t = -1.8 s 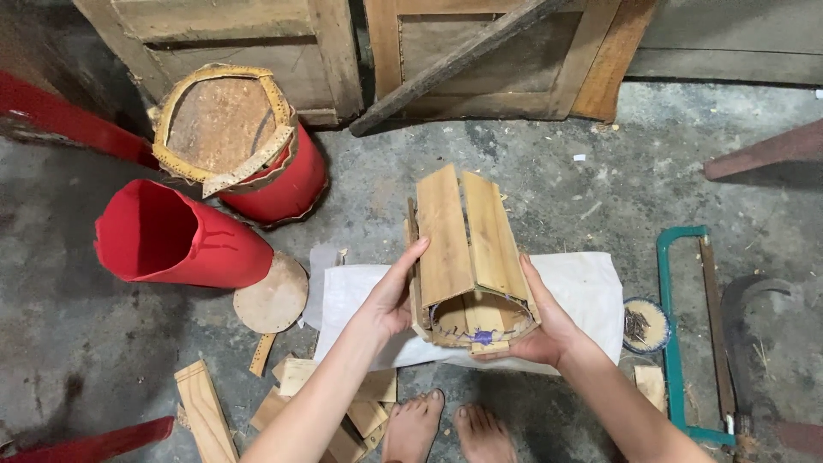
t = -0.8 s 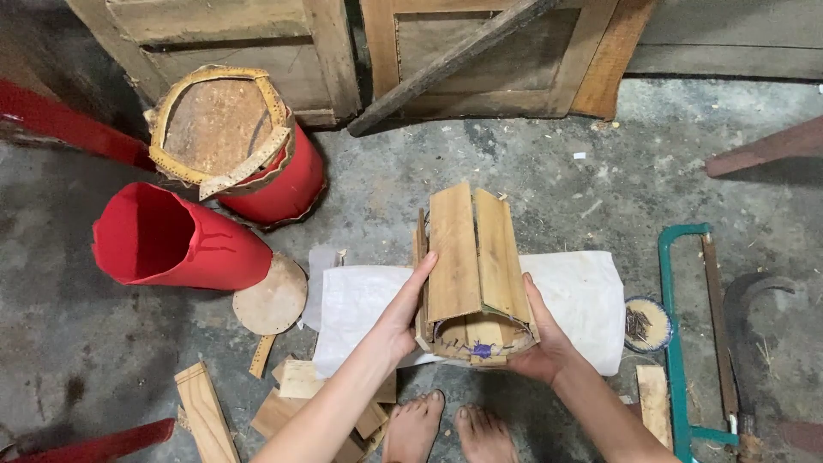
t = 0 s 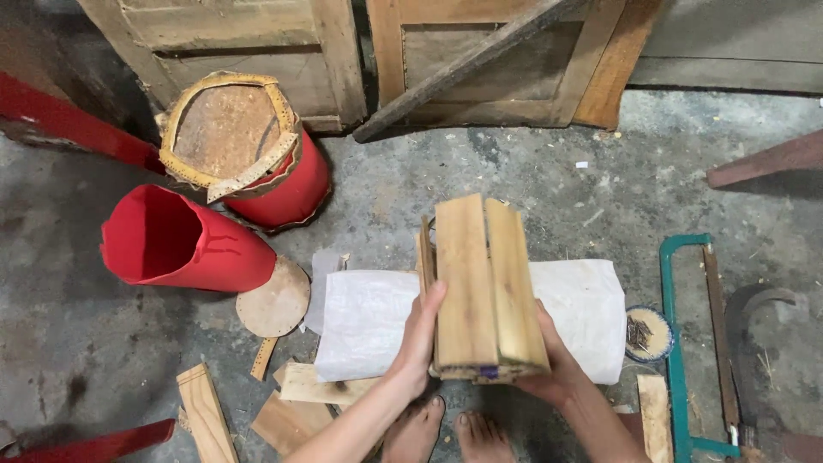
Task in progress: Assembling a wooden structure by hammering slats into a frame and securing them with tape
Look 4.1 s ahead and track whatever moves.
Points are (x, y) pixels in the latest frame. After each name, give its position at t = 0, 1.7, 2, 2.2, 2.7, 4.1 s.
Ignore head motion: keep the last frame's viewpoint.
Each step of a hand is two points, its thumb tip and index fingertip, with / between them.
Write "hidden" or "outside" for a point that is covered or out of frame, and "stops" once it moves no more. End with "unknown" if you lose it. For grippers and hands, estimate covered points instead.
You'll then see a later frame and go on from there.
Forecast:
wooden slat cylinder: (484, 289) (505, 349) (504, 345) (496, 352) (458, 332) (471, 294)
left hand: (444, 285)/(438, 282) (459, 388)/(456, 282) (455, 384)/(454, 281) (452, 389)/(447, 285) (410, 374)/(412, 263) (441, 258)/(445, 286)

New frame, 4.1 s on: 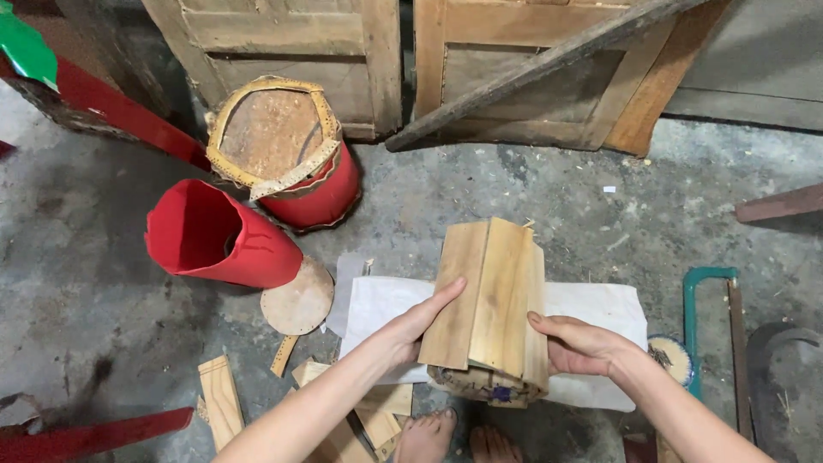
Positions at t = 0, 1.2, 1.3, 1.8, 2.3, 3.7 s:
left hand: (464, 275)/(463, 302) (457, 293)/(463, 302) (456, 293)/(463, 302) (459, 293)/(470, 303) (458, 291)/(471, 299) (451, 279)/(460, 304)
right hand: (530, 314)/(515, 331) (507, 264)/(522, 271) (504, 264)/(530, 265) (505, 256)/(499, 230) (488, 257)/(495, 232) (483, 278)/(532, 234)

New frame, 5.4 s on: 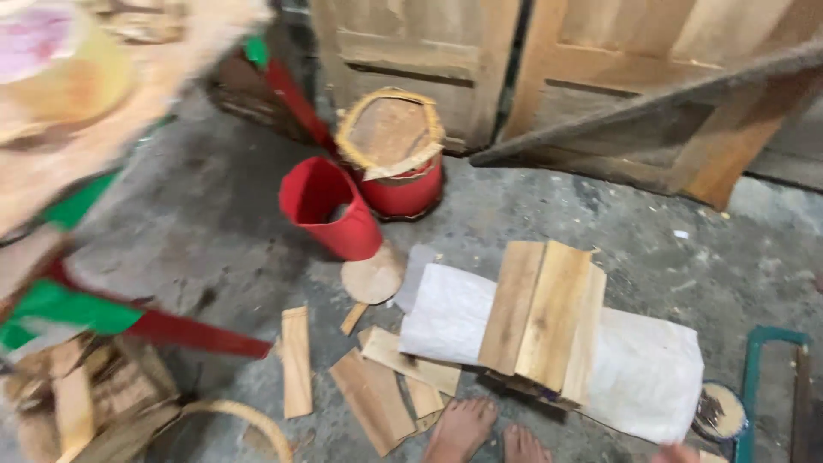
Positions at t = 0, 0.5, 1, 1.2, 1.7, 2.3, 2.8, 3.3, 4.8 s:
roll of clear packing tape: (58, 64) (58, 64) (58, 64) (58, 64) (58, 64) (58, 64) (58, 64) (152, 58) (367, 426)
left hand: (491, 417)/(492, 406) outside/(374, 462) outside/(273, 455) outside outside outside/(226, 460) outside (155, 86)/(149, 57) outside/(367, 439)
right hand: (604, 446)/(612, 420) (505, 424)/(505, 400) unknown

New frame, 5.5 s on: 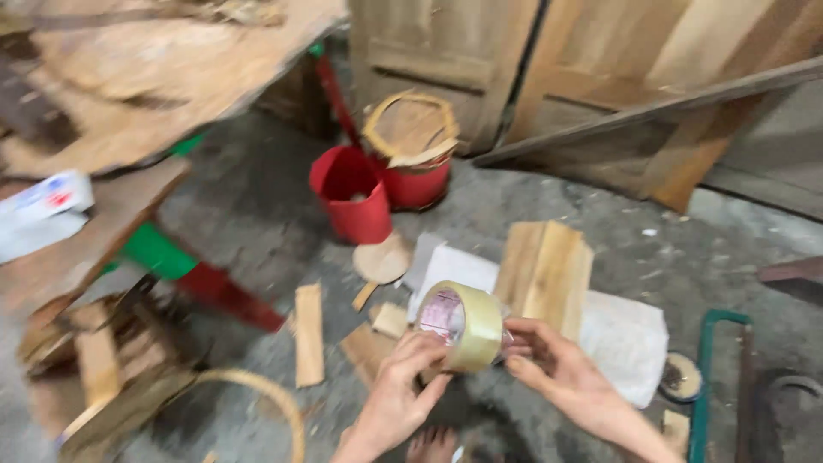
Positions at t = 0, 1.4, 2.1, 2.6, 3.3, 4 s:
roll of clear packing tape: (459, 327) (496, 354) (475, 330) (476, 329) (463, 343) (461, 343)
clear plastic wrapper: hidden (543, 364) (511, 323) (512, 324) (497, 337) (495, 336)
left hand: (443, 383)/(453, 357) (457, 326)/(490, 332) (457, 354)/(479, 326) (450, 352)/(464, 341) (437, 340)/(444, 336) (441, 350)/(438, 342)
right hand: (512, 367)/(503, 330) (550, 333)/(547, 320) (484, 377)/(481, 347) (492, 375)/(487, 348) (482, 386)/(474, 360) (479, 386)/(470, 361)

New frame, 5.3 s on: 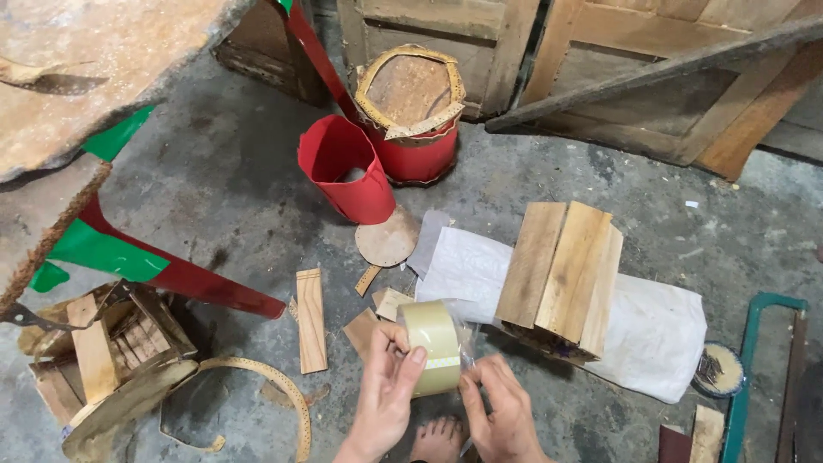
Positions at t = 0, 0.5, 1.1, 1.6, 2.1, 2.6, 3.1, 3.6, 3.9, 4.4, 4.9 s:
roll of clear packing tape: (431, 347) (428, 337) (491, 338) (557, 334) (540, 344) (515, 350) (509, 399) (456, 391) (429, 383) (287, 377) (315, 363)
clear plastic wrapper: (468, 340) (473, 333) (459, 376) (483, 383) (476, 385) (462, 385) (421, 349) (493, 414) (468, 394) (422, 375) (330, 455)
left hand: (421, 356)/(412, 348) (422, 357)/(416, 344) (467, 416)/(470, 409) (449, 409)/(442, 403) (451, 381)/(466, 379) (468, 403)/(444, 407) (389, 344)/(386, 335) (415, 431)/(409, 365) (427, 436)/(420, 331) (258, 375)/(265, 337) (272, 368)/(297, 311)
right hand: (464, 385)/(462, 383) (479, 377)/(497, 329) (508, 367)/(481, 344) (639, 329)/(578, 314) (591, 359)/(555, 335) (590, 351)/(556, 332) (555, 345)/(520, 365) (493, 361)/(460, 365) (468, 349)/(418, 369) (411, 353)/(391, 357) (386, 454)/(354, 412)

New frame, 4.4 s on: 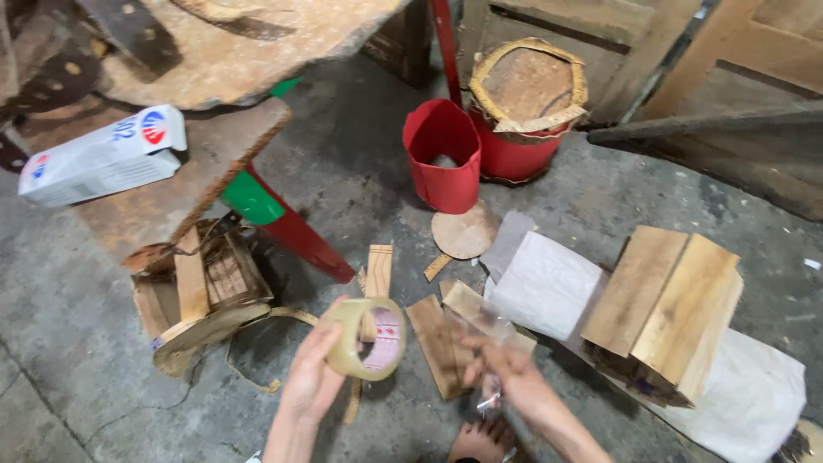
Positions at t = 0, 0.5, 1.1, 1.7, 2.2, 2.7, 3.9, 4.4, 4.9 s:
roll of clear packing tape: (365, 338) (406, 332) (579, 343) (654, 395) (645, 377) (653, 373) (651, 377) (636, 398) (661, 385)
clear plastic wrapper: (490, 373) (385, 422) hidden hidden hidden hidden hidden hidden hidden
left hand: (344, 328)/(350, 296) (371, 327)/(394, 279) (563, 391)/(580, 314) (644, 439)/(687, 369) (647, 442)/(681, 385) (646, 434)/(682, 381) (633, 414)/(613, 314) (628, 461)/(659, 425) (643, 432)/(649, 375)
right hand: (485, 349)/(461, 347) (438, 438)/(413, 389) (596, 387)/(627, 328) (676, 432)/(684, 381) (665, 424)/(646, 382) (679, 421)/(652, 368) (642, 442)/(633, 388) (664, 429)/(645, 384) (657, 444)/(658, 383)

